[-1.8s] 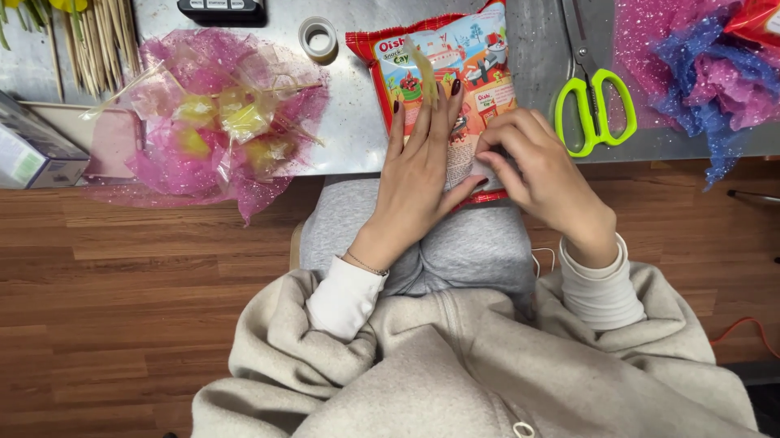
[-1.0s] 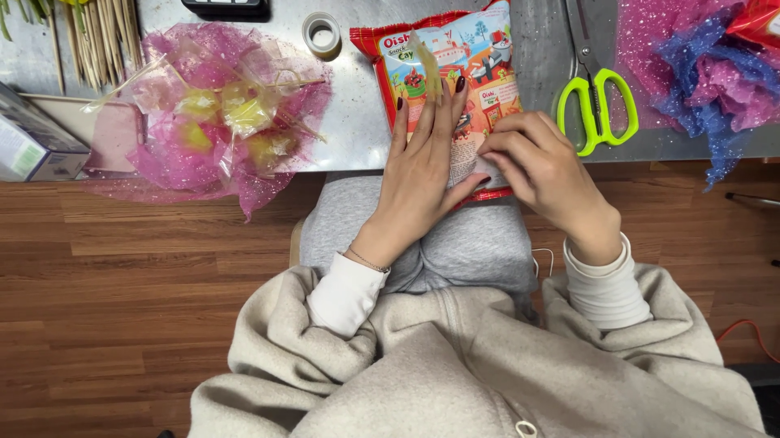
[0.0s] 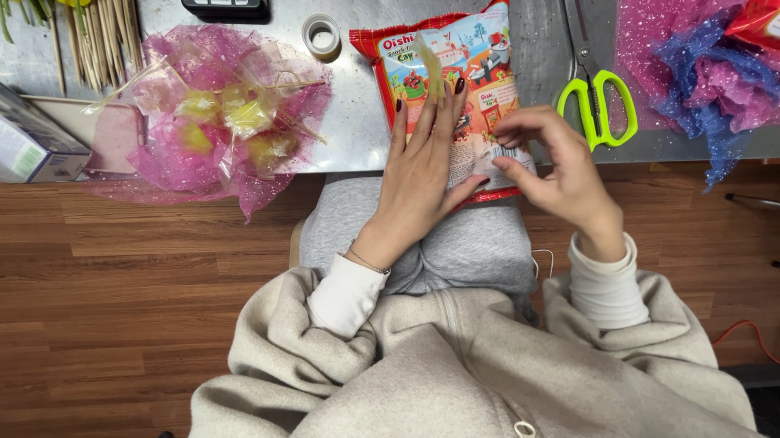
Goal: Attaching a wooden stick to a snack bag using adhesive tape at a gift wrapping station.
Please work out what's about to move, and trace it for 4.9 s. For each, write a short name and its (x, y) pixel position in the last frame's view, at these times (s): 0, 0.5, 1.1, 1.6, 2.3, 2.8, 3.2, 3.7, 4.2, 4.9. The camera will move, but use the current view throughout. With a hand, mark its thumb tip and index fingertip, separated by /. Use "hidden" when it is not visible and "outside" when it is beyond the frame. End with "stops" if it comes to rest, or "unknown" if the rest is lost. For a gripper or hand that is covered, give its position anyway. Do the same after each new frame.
strip of yellowish translucent tape: (429, 64) (430, 64) (430, 64) (426, 65) (426, 63) (428, 62) (423, 65) (423, 63) (447, 67) (491, 142)
left hand: (488, 172)/(452, 99) (486, 171)/(455, 98) (489, 165)/(452, 98) (488, 170)/(451, 99) (489, 170)/(451, 100) (488, 170)/(455, 99) (482, 173)/(448, 101) (487, 173)/(449, 98) (487, 173)/(449, 93) (444, 162)/(474, 140)
right hand: (496, 158)/(501, 127) (478, 151)/(498, 149) (496, 152)/(500, 150) (510, 145)/(509, 140) (499, 148)/(503, 153) (503, 148)/(510, 149) (482, 158)/(487, 156) (494, 155)/(499, 156) (504, 152)/(510, 150) (513, 139)/(522, 132)

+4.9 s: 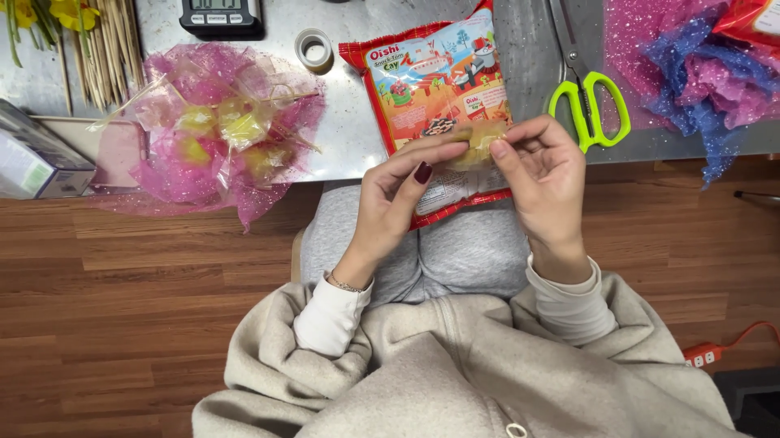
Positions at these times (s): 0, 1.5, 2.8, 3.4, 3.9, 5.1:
red Oishi snack bag: (439, 116) (437, 103) stops
strip of yellowish translucent tape: (478, 146) (395, 35) (402, 34) stops
left hand: (429, 166)/(459, 144) (482, 142)/(427, 64) (480, 138)/(426, 57) stops
right hand: (501, 142)/(510, 135) (454, 118)/(456, 106) (457, 111)/(464, 105) (453, 114)/(460, 110) (457, 119)/(463, 101) (455, 114)/(459, 108)

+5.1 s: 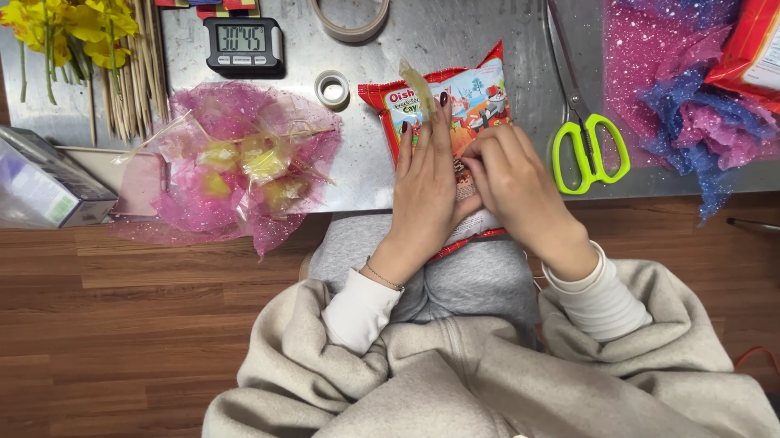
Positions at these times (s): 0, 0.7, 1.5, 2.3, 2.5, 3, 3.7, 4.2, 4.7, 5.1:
right hand: (467, 160)/(471, 155) (470, 161)/(474, 155) (478, 164)/(483, 150) (488, 158)/(488, 146) (476, 161)/(479, 151) (474, 154)/(484, 154) (475, 161)/(477, 151) (491, 143)/(498, 138) (483, 160)/(481, 151) (476, 155)/(484, 152)

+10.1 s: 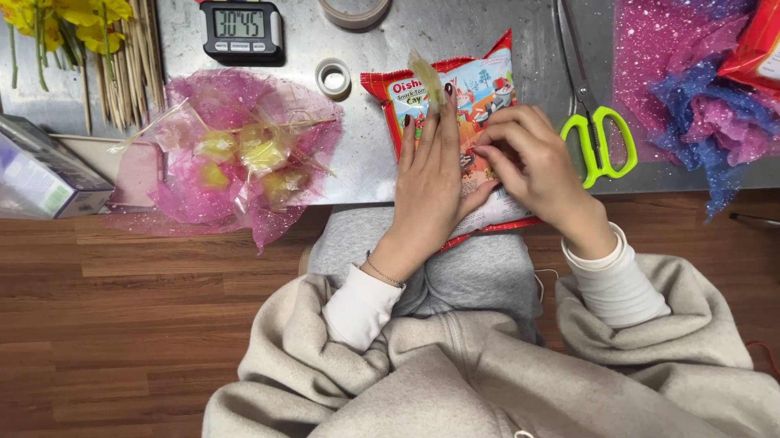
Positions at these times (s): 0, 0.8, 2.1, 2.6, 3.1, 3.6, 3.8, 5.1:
right hand: (481, 146)/(480, 139) (475, 151)/(473, 146) (485, 136)/(475, 125) (470, 134)/(476, 135) (470, 144)/(473, 135) (470, 133)/(481, 134) (472, 137)/(481, 138) (481, 135)/(483, 124)

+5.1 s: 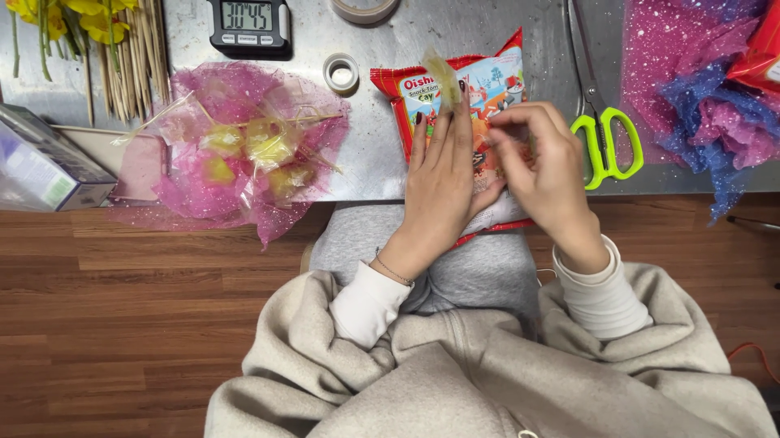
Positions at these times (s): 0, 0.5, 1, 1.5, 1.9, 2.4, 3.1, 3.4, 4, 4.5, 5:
left hand: (498, 178)/(464, 103) (499, 174)/(465, 102) (496, 171)/(465, 102) (486, 163)/(461, 105) (496, 177)/(460, 103) (502, 178)/(462, 102) stops
right hand: (493, 133)/(496, 122) (486, 133)/(494, 133) (486, 144)/(490, 132) (491, 142)/(501, 145) (500, 141)/(497, 129) (492, 153)/(494, 139) (512, 138)/(501, 129) (492, 151)/(496, 144) (498, 143)/(501, 134) (496, 144)/(497, 140) (505, 137)/(501, 130)

